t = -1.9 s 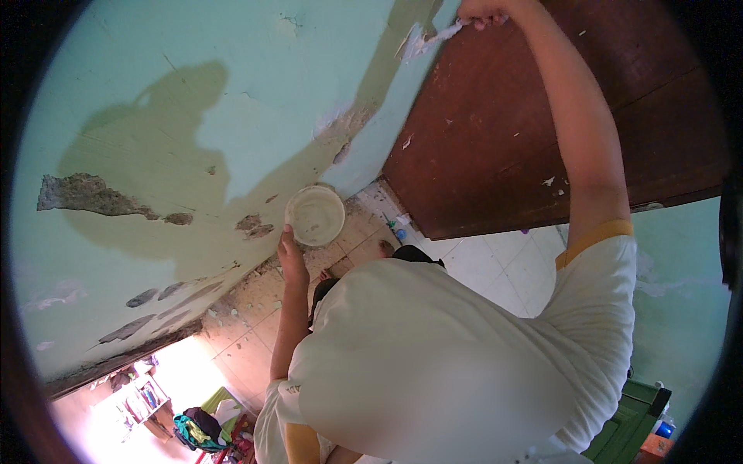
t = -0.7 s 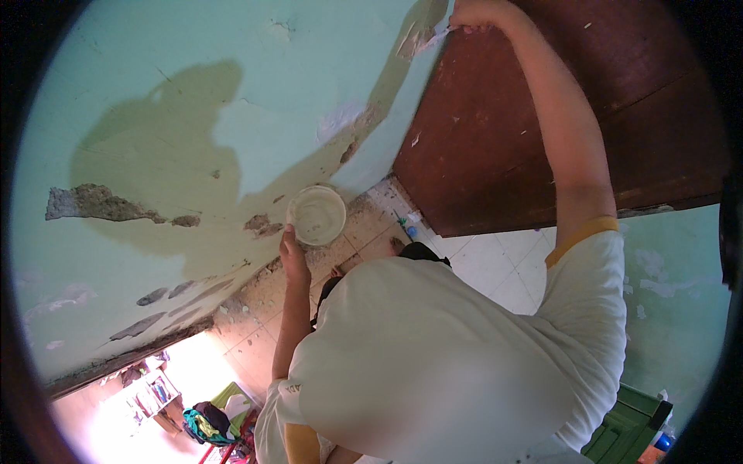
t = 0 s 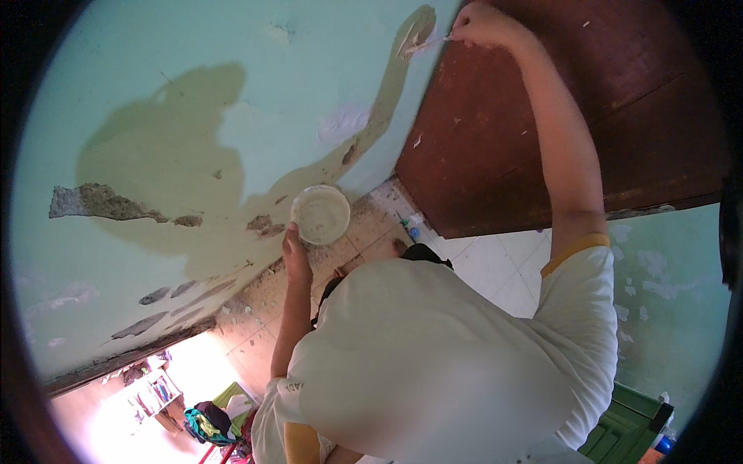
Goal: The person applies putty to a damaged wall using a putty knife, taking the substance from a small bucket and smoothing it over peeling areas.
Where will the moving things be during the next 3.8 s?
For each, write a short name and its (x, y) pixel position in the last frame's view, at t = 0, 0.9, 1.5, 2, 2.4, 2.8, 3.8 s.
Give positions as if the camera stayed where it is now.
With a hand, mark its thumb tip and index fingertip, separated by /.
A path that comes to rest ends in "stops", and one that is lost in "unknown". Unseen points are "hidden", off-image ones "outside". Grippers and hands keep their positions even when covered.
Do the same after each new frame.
putty knife with dark handle: (439, 41) (472, 7) (459, 119) (438, 150) (425, 152) (418, 141) (410, 116)
right hand: (464, 35)/(470, 37) (498, 17)/(502, 19) (472, 141)/(472, 135) (445, 167)/(446, 164) (431, 167)/(434, 163) (430, 159)/(432, 153) (425, 144)/(428, 130)

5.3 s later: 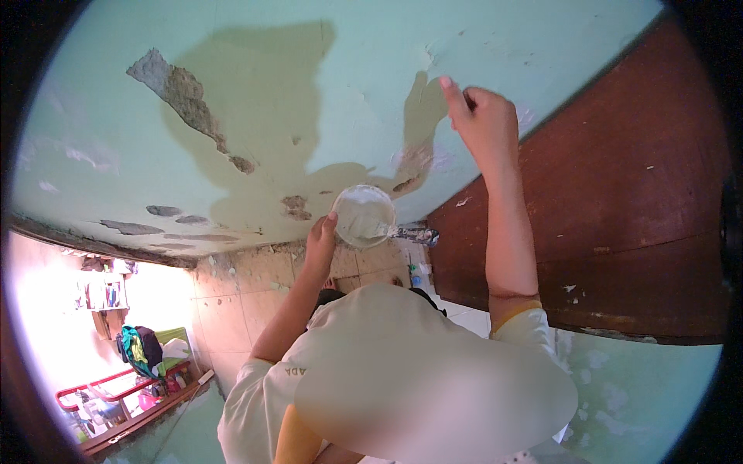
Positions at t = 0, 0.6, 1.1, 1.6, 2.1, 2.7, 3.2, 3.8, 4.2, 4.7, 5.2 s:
small white putty bucket: (363, 216) (349, 222) (349, 222) (349, 219) (345, 219) (340, 220) (337, 223) (337, 221) (332, 222) stops
left hand: (329, 213)/(338, 218) (312, 222)/(323, 226) (312, 221)/(323, 223) (312, 219)/(324, 222) (310, 219)/(321, 224) (305, 221)/(318, 224) (302, 223)/(315, 224) (301, 224)/(311, 224) (298, 226)/(309, 223) (288, 233)/(302, 226) (293, 226)/(302, 223)
right hand: (443, 86)/(464, 117) (426, 67)/(451, 98) (434, 62)/(460, 96) (436, 66)/(459, 98) (423, 73)/(443, 68) (422, 87)/(430, 81) (411, 89)/(421, 88) (440, 63)/(463, 71) (440, 59)/(465, 64) (457, 55)/(476, 68) (445, 66)/(467, 79)

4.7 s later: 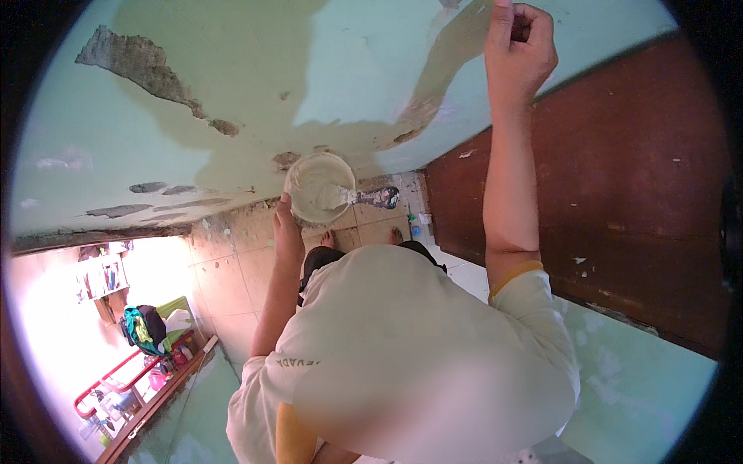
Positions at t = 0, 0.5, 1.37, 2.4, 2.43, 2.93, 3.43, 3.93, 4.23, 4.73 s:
left hand: (278, 197)/(293, 186) (282, 188)/(293, 182) (292, 185)/(302, 179) (292, 187)/(301, 183) (292, 187)/(302, 182) (295, 185)/(304, 181) (283, 191)/(295, 183) (278, 194)/(290, 187) (274, 198)/(287, 189) (272, 189)/(287, 183)
right hand: outside/(499, 13) (462, 8)/(486, 25) outside/(477, 24) (432, 5)/(462, 38) (429, 3)/(461, 34) (439, 14)/(461, 38) outside unknown

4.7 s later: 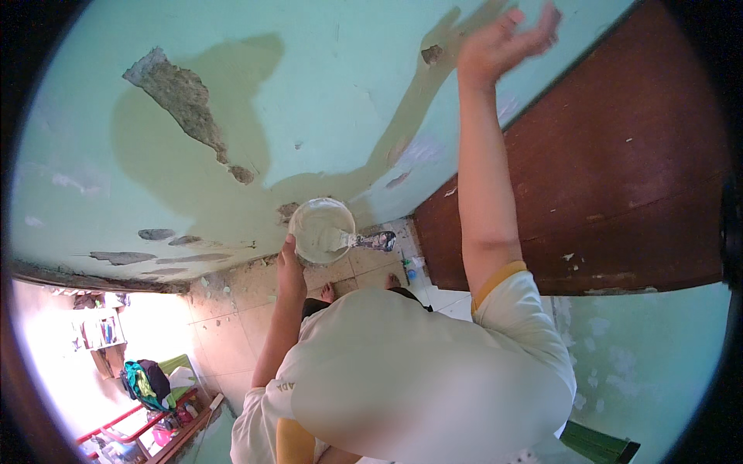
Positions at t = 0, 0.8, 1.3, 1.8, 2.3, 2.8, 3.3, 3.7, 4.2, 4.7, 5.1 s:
small white putty bucket: (322, 231) (325, 225) (338, 239) (338, 236) (308, 227) (303, 227) (290, 240) (287, 246) stops
putty knife with dark handle: (360, 240) (362, 220) (366, 245) (367, 240) (342, 229) (393, 179) (423, 94) (413, 91) (416, 85) (443, 100) (459, 63)
left hand: (287, 235)/(297, 231) (298, 231)/(294, 223) (318, 245)/(302, 235) (316, 241)/(303, 233) (276, 228)/(281, 228) (266, 226)/(277, 220) (254, 242)/(267, 236) (255, 249)/(268, 244) (259, 245)/(271, 240) (253, 248)/(267, 244) (259, 249)/(272, 246)
right hand: (506, 10)/(535, 2) (373, 232)/(375, 222) (372, 252)/(369, 240) (378, 251)/(377, 240) (361, 251)/(361, 244) (405, 222)/(402, 219) (440, 128)/(425, 128) (429, 118)/(418, 118) (434, 114)/(422, 117) (473, 124)/(467, 127) (492, 75)/(488, 80)

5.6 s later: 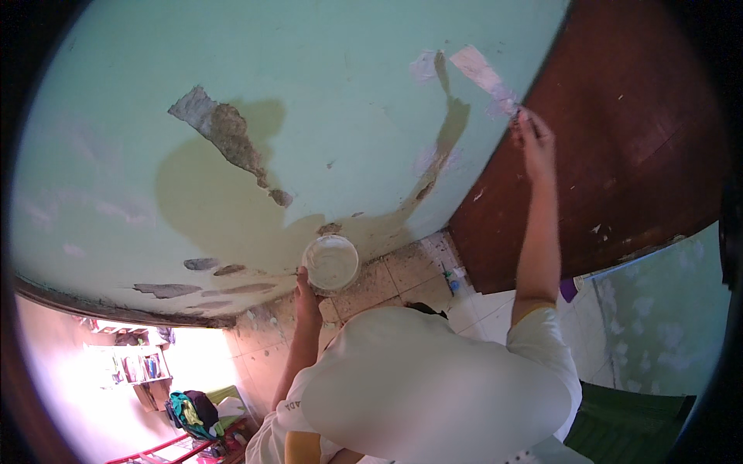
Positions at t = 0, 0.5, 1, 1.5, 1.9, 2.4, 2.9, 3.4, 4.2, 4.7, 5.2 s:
small white putty bucket: (331, 263) (318, 268) (296, 274) (308, 269) (315, 267) stops
putty knife with dark handle: (496, 89) (433, 101) (396, 124) (389, 126) (396, 116) (397, 97) (417, 97) (409, 100) (425, 99) (428, 123) (409, 109)
left hand: (301, 270)/(314, 266) (286, 272)/(300, 268) (266, 276)/(283, 273) (276, 272)/(293, 268) (284, 269)/(301, 266) (290, 270)/(306, 268) stops
right hand: (522, 113)/(513, 110) (413, 129)/(435, 113) (376, 147)/(400, 128) (373, 156)/(390, 136) (379, 147)/(396, 126) (369, 119)/(393, 106) (393, 117)/(415, 105) (386, 125)/(405, 109) (401, 117)/(421, 105) (416, 155)/(415, 143) (406, 123)/(399, 138)

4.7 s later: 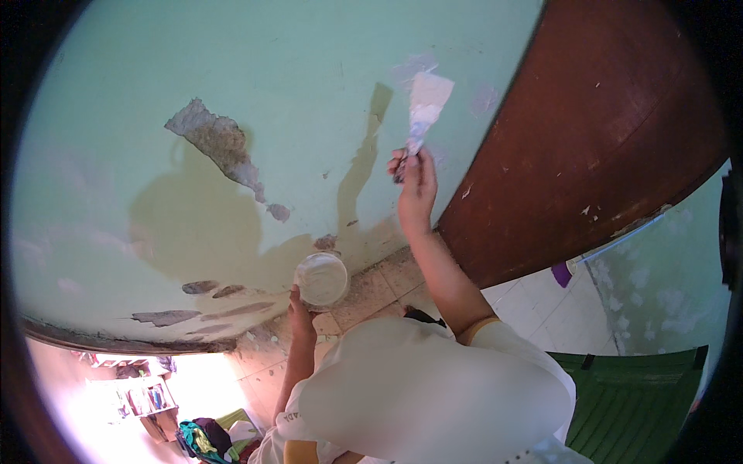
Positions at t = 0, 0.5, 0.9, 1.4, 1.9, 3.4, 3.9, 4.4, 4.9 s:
small white putty bucket: (322, 281) (320, 281) (324, 279) (319, 282) (323, 281) (326, 279) (318, 289) (323, 283) (308, 299)
putty knife with dark handle: (419, 125) (397, 114) (413, 111) (393, 113) (389, 134) (421, 129) (403, 215) (396, 176) (361, 182)
left hand: (293, 286)/(306, 283) (292, 289)/(305, 284) (294, 286)/(306, 282) (292, 288)/(304, 283) (295, 288)/(306, 284) (297, 288)/(307, 282) (291, 295)/(302, 290) (296, 289)/(304, 284) (282, 306)/(293, 301)
right hand: (411, 157)/(407, 146) (395, 128)/(389, 143) (414, 122)/(404, 135) (391, 131)/(384, 145) (396, 149)/(387, 163) (425, 145)/(417, 157) (408, 235)/(409, 243) (392, 197)/(392, 198) (356, 207)/(358, 207)

